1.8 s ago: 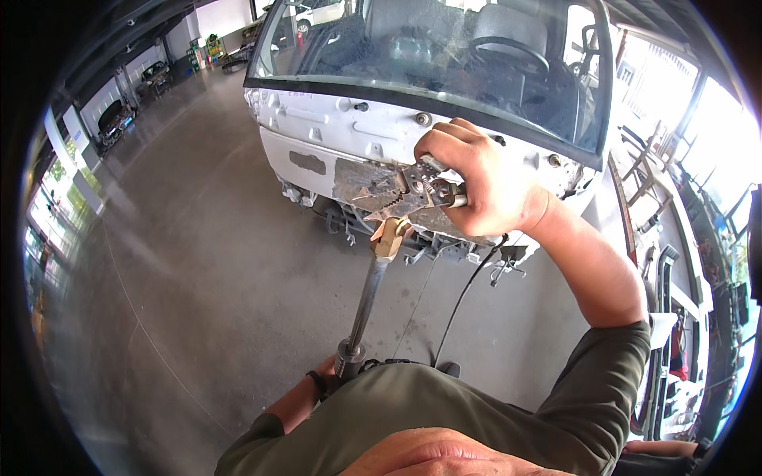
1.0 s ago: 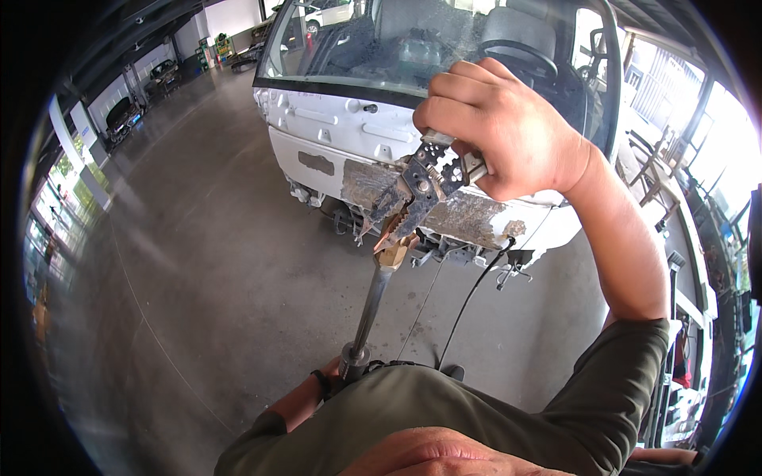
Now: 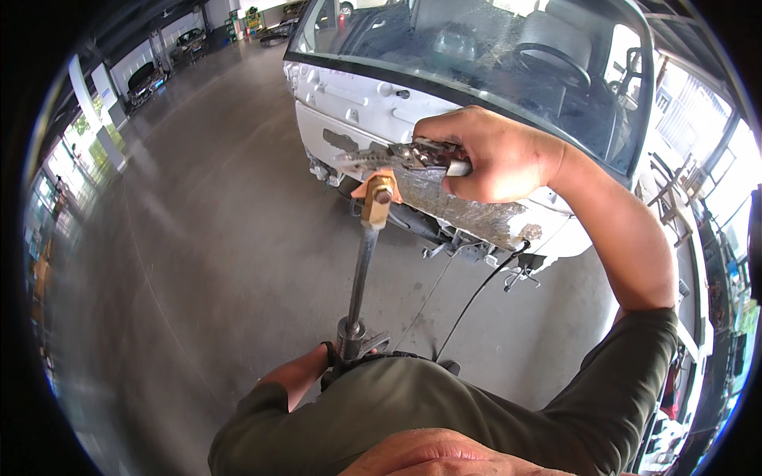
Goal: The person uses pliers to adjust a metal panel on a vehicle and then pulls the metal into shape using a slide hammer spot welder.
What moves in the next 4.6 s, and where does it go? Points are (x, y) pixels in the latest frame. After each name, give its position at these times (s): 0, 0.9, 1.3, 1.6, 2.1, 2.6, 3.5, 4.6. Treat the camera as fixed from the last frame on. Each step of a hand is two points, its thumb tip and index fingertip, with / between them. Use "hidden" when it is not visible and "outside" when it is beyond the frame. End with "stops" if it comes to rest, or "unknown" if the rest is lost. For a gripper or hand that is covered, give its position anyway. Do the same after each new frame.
metal pliers: (411, 157) (392, 136) (401, 126) (446, 81) (622, 285) outside hidden hidden
slide hammer spot welder with brass tip: (361, 281) (364, 279) (364, 277) (373, 274) (320, 273) (374, 238) (396, 272) (438, 304)
left hand: (370, 336)/(373, 343) (373, 335)/(379, 341) (368, 335)/(374, 341) (360, 342)/(366, 349) (367, 335)/(371, 344) (405, 335)/(403, 346) (397, 352)/(394, 362) (392, 388)/(398, 402)
right hand: (456, 181)/(437, 161) (450, 161)/(422, 151) (436, 162)/(428, 152) (446, 126)/(435, 110) (597, 306)/(588, 294) outside outside (449, 285)/(441, 282)

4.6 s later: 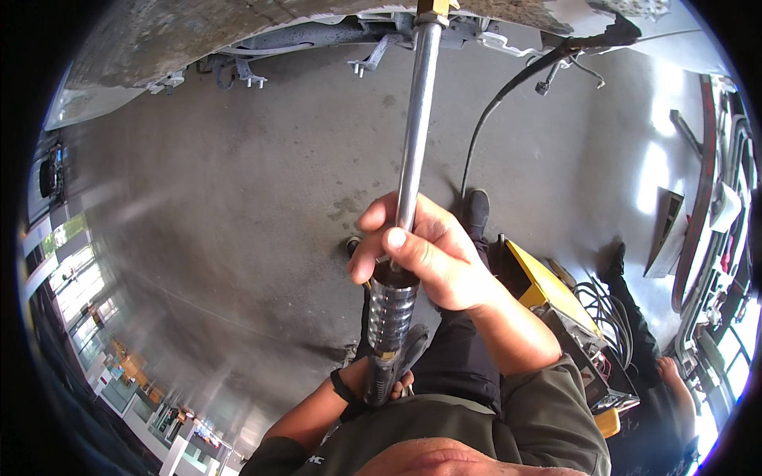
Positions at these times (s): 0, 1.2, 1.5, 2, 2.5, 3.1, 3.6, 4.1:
slide hammer spot welder with brass tip: (407, 202) (419, 215) (405, 205) (401, 202) (408, 195) (409, 207) (405, 205) (401, 200)
left hand: (394, 355)/(410, 367) (393, 375)/(405, 383) (393, 374)/(403, 385) (391, 377)/(412, 386) (392, 381)/(409, 389) (399, 380)/(408, 380) (397, 369)/(414, 375) (379, 383)/(404, 386)
right hand: (391, 236)/(366, 224) (363, 291)/(340, 285) (353, 284)/(334, 286) (349, 286)/(325, 283) (366, 201)/(326, 199) (354, 286)/(339, 289) (348, 290)/(329, 284) (396, 116)/(327, 99)

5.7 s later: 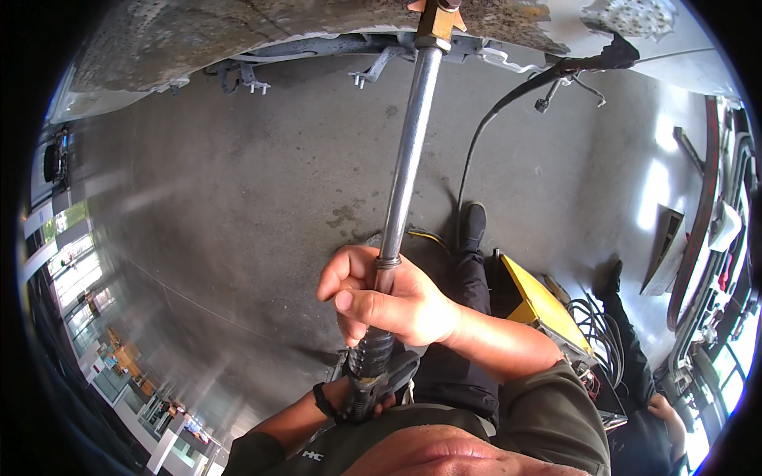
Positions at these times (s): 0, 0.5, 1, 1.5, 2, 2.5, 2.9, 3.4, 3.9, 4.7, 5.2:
slide hammer spot welder with brass tip: (398, 217) (404, 214) (409, 219) (404, 218) (424, 234) (419, 222) (412, 217) (418, 220) (420, 218) (439, 230) (429, 220)
left hand: (384, 383)/(392, 389) (386, 382)/(397, 394) (392, 387)/(404, 392) (387, 382)/(406, 388) (394, 385)/(411, 394) (397, 384)/(407, 387) (397, 371)/(413, 380) (397, 364)/(416, 375) (401, 364)/(421, 376) (402, 376)/(412, 385) (405, 367)/(418, 378)
right hand: (338, 299)/(326, 297) (402, 63)/(357, 61) (353, 311)/(335, 296) (354, 315)/(322, 287) (364, 351)/(339, 330) (373, 314)/(349, 296) (375, 304)/(353, 287) (384, 297)/(366, 284) (386, 305)/(359, 281) (396, 307)/(364, 262) (404, 297)/(364, 249)

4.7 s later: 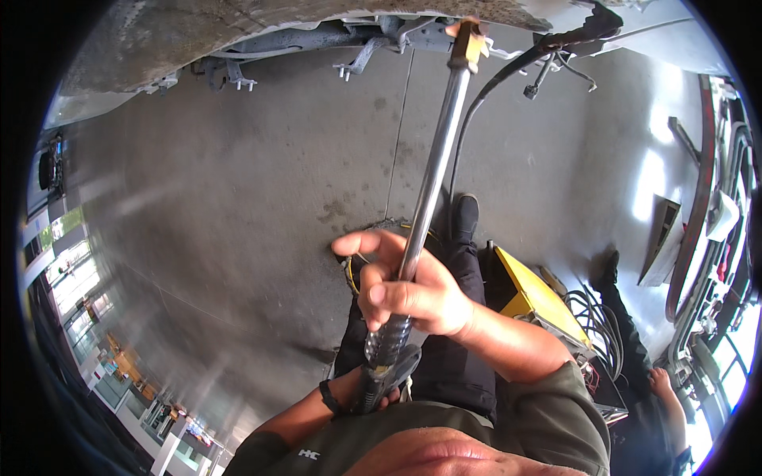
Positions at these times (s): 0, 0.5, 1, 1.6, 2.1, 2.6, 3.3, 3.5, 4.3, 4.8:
slide hammer spot welder with brass tip: (423, 217) (412, 206) (412, 209) (419, 204) (430, 198) (430, 207) (432, 208) (434, 218) (424, 205) (430, 207)
left hand: (392, 371)/(403, 379) (394, 361)/(408, 372) (397, 359)/(413, 369) (406, 357)/(411, 367) (408, 355)/(419, 367) (415, 358)/(417, 370) (409, 347)/(417, 366) (409, 360)/(413, 373) (408, 350)/(422, 362) (418, 356)/(421, 371)
right hand: (372, 295)/(340, 249) (380, 285)/(338, 236) (411, 201)/(366, 144) (383, 279)/(350, 239) (451, 39)/(397, 39) (400, 287)/(366, 245) (447, 59)/(402, 48) (393, 314)/(362, 274) (401, 275)/(361, 219) (403, 276)/(366, 239)

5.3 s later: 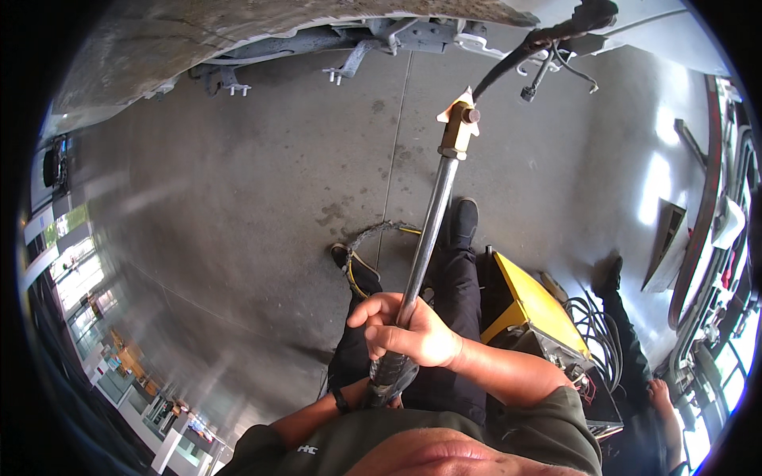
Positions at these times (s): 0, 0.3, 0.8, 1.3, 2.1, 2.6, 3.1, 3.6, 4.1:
slide hammer spot welder with brass tip: (425, 248) (410, 217) (405, 215) (403, 215) (410, 215) (403, 213) (402, 212) (411, 222) (405, 211)
left hand: (398, 385)/(398, 394) (399, 366)/(401, 374) (396, 364)/(404, 376) (395, 364)/(404, 381) (398, 370)/(403, 380) (396, 369)/(404, 382) (391, 359)/(401, 372) (396, 372)/(390, 384) (395, 365)/(401, 376)
right hand: (370, 337)/(351, 318) (366, 291)/(346, 269) (363, 289)/(343, 268) (386, 170)/(347, 135) (360, 298)/(334, 270) (353, 290)/(331, 266) (356, 270)/(331, 222) (362, 297)/(352, 282) (351, 285)/(332, 264)

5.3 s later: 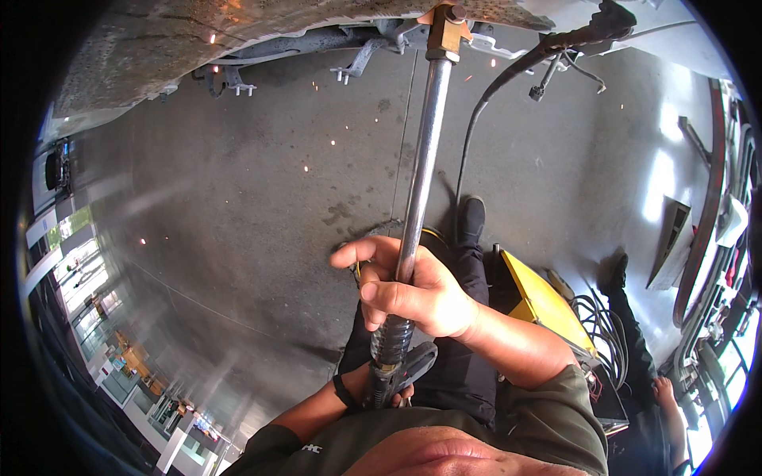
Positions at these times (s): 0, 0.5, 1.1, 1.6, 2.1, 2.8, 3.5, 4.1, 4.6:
slide hammer spot welder with brass tip: (416, 214) (426, 240) (412, 215) (424, 249) (408, 221) (408, 219) (403, 217) stops
left hand: (404, 369)/(411, 378) (401, 394)/(404, 402) (402, 368)/(408, 379) (403, 389)/(404, 398) (403, 374)/(406, 385) (395, 376)/(410, 381) (399, 376)/(407, 385) (401, 379)/(405, 390) (400, 378)/(409, 384)
right hand: (365, 293)/(340, 262) (369, 336)/(346, 318) (367, 290)/(338, 242) (369, 336)/(349, 316) (365, 299)/(341, 280) (349, 313)/(327, 255) (355, 308)/(325, 261) (352, 304)/(322, 264) (363, 269)/(335, 196)

